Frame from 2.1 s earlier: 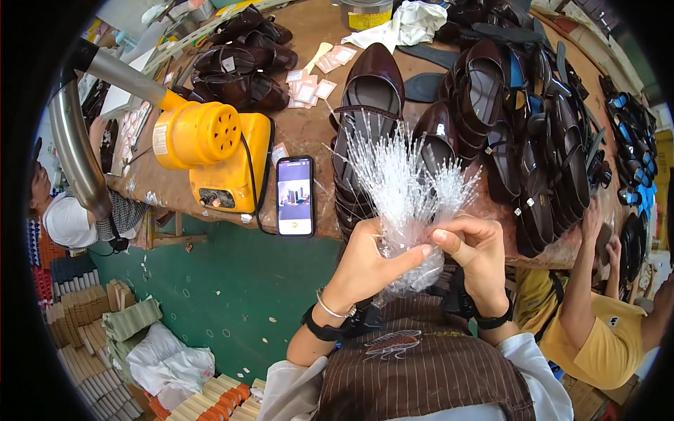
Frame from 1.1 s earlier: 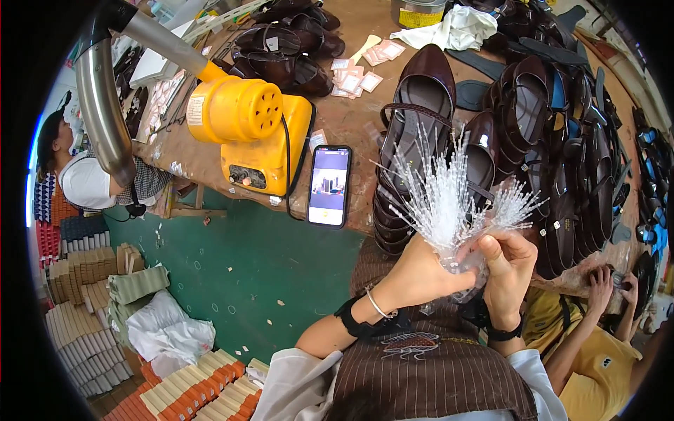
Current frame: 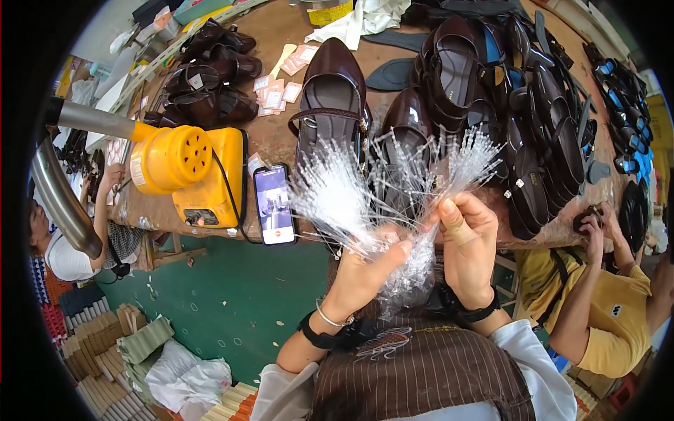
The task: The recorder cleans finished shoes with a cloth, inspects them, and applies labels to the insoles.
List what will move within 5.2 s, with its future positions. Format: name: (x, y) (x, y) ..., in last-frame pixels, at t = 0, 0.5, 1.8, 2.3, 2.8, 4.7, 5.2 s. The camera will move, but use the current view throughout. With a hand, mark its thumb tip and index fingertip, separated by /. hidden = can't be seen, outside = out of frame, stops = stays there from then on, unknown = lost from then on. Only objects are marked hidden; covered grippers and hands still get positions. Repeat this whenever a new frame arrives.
large bundle of clear tag fasteners in a plastic bag: (358, 226) (365, 218) (393, 226) (340, 230) (248, 31) hidden hidden
small bunch of clear tag fasteners: (463, 172) (429, 156) (486, 160) (594, 144) (472, 161) (463, 173) (463, 173)
glossy brown flat shoe with braided strap: (331, 108) (331, 108) (331, 108) (331, 108) (331, 108) (328, 118) (346, 135)
stack of glossy brown flat shoes: (324, 212) (324, 212) (324, 212) (324, 212) (324, 212) (337, 206) (344, 225)
left hand: (406, 242)/(403, 248) (414, 232)/(411, 221) (414, 238)/(413, 251) (354, 220)/(373, 233) (259, 8)/(261, 15) (351, 230)/(300, 193) (358, 260)/(326, 205)
right hand: (443, 201)/(432, 204) (420, 215)/(410, 199) (471, 204)/(466, 212) (563, 173)/(557, 181) (480, 188)/(473, 200) (442, 211)/(437, 202) (489, 174)/(492, 178)

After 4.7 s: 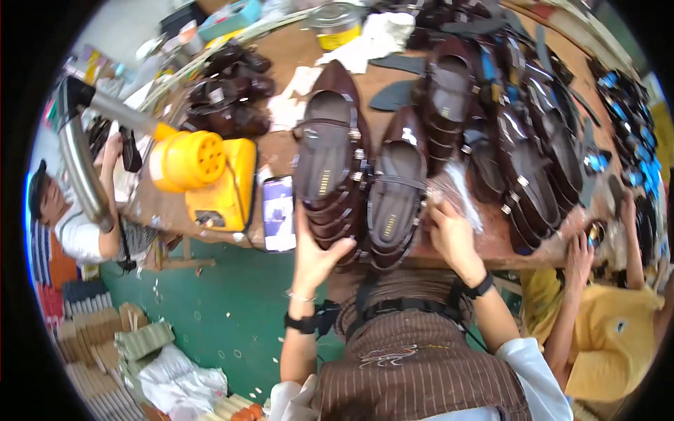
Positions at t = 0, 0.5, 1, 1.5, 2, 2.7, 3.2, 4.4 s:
glossy brown flat shoe with braided strap: (327, 135) (340, 148) (331, 142) stops
small pink and white paper tag: hidden hidden hidden (275, 126) (257, 116) (365, 246) (375, 230) hidden
left hand: (345, 240)/(301, 204) (349, 266)/(323, 215) (292, 120)/(282, 120) (276, 121)/(269, 124) (258, 116)/(260, 121) (349, 253)/(349, 240) (357, 245)/(358, 230) (325, 164)/(323, 140)
right hand: (437, 226)/(432, 218) (483, 188)/(486, 191) (493, 179)/(496, 183) (469, 206)/(472, 204) (461, 213)/(465, 215) (373, 240)/(379, 221) (382, 215)/(380, 216) (341, 150)/(341, 146)

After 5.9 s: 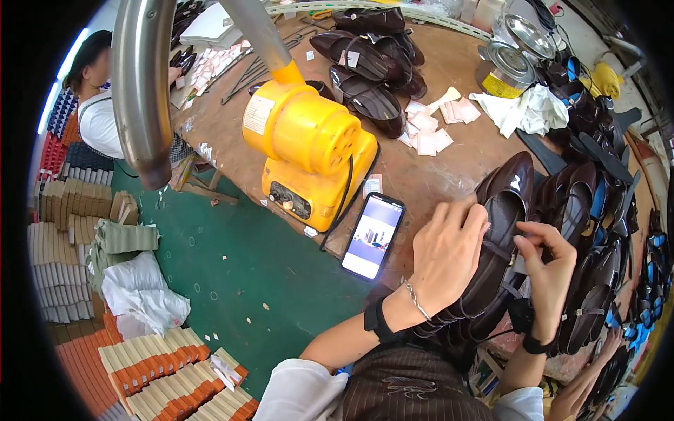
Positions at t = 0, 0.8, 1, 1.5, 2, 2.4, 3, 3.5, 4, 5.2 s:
glossy brown flat shoe with braided strap: (495, 232) (495, 232) (495, 232) (495, 232) (384, 72) (347, 61) stops
small pink and white paper tag: (521, 263) (501, 253) (504, 259) (479, 241) (388, 45) (318, 75) stops
small pink and white paper tag: hidden hidden hidden hidden hidden hidden hidden (435, 203) (468, 288) hidden
left hand: (482, 224)/(479, 221) (494, 231)/(503, 210) (493, 238)/(502, 210) (488, 223)/(485, 188) (369, 89)/(365, 78) (407, 203)/(405, 194) (422, 146)/(415, 146) (427, 209)/(426, 207) (453, 295)/(448, 293) (442, 245)/(460, 213)
right hand: (518, 241)/(522, 229) (508, 235)/(511, 228) (505, 239)/(511, 234) (522, 241)/(524, 227) (516, 300)/(518, 295) (519, 290)/(520, 289) (565, 296)/(563, 294) (566, 285)/(564, 284) (479, 299)/(488, 300) (475, 251)/(475, 251)

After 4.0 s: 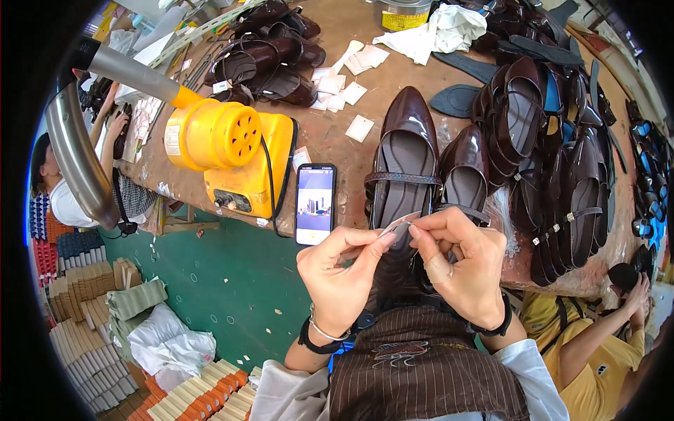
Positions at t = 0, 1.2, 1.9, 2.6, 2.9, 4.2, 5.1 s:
small pink and white paper tag: (399, 223) hidden hidden hidden (467, 194) (410, 201) (279, 117)
left hand: (386, 236)/(380, 235) (375, 190)/(384, 152) (377, 188)/(383, 153) (383, 177)/(379, 175) (381, 175)/(373, 174) (390, 178)/(379, 148) (274, 144)/(273, 123)
right hand: (415, 232)/(425, 229) (410, 184)/(412, 184) (408, 183)/(407, 182) (411, 174)/(413, 171) (446, 173)/(439, 169) (410, 176)/(410, 165) (488, 215)/(488, 208)

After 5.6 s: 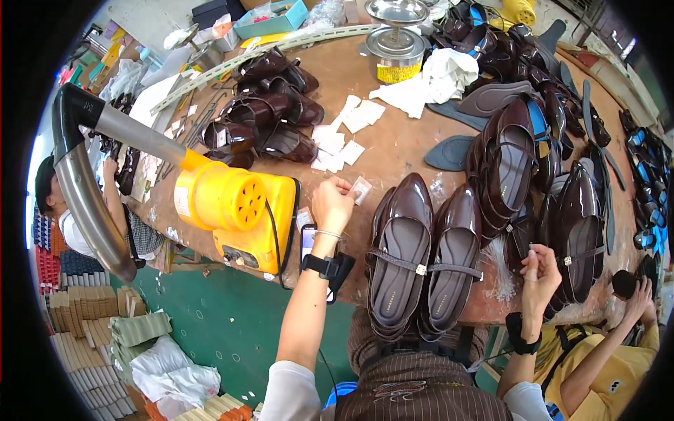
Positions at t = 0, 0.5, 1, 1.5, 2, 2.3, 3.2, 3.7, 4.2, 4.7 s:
small pink and white paper tag: (358, 191) (350, 216) (401, 303) (403, 311) (491, 274) hidden hidden hidden hidden hidden
left hand: (358, 193)/(348, 191) (335, 216)/(334, 215) (394, 309)/(393, 300) (392, 320)/(396, 313) (387, 253)/(384, 243) (376, 271)/(384, 241) (379, 262)/(384, 236) (380, 257)/(382, 240) (382, 257)/(382, 239) (387, 250)/(382, 248)
right hand: (532, 251)/(531, 247) (540, 245)/(538, 242) (411, 305)/(414, 300) (417, 314)/(412, 305) (464, 259)/(461, 254) (411, 257)/(413, 259) (407, 255)/(410, 254) (402, 251)/(406, 251) stops

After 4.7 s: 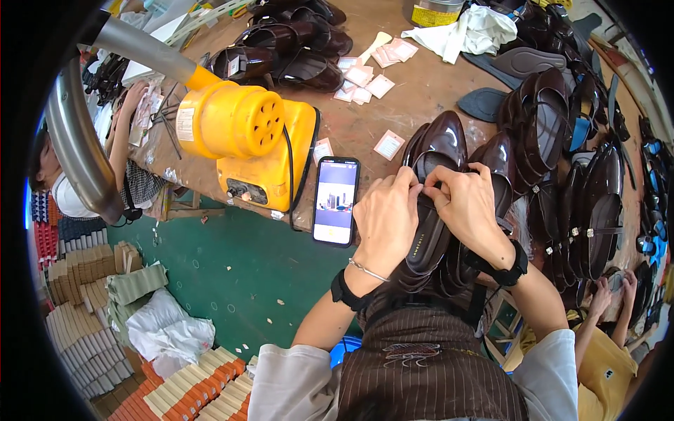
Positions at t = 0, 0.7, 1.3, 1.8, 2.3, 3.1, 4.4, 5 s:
glossy brown flat shoe with buckle: (434, 193) (434, 193) (434, 193) (434, 193) (430, 192) (248, 7) hidden hidden
small pink and white paper tag: hidden (442, 201) (443, 199) (443, 202) (430, 179) hidden hidden hidden
small pink and white paper tag: hidden hidden hidden hidden hidden hidden (400, 188) (423, 257)
left hand: (417, 187)/(411, 184) (415, 179)/(420, 167) (430, 189)/(421, 173) (429, 193)/(417, 179) (404, 207)/(396, 195) (381, 147)/(372, 130) (390, 195)/(386, 191) (407, 264)/(417, 258)
right hand: (435, 189)/(437, 191) (439, 189)/(434, 182) (434, 189)/(442, 187) (433, 194)/(444, 193) (582, 207)/(581, 206) (515, 222)/(517, 220) (468, 234)/(474, 229) (447, 264)/(438, 259)

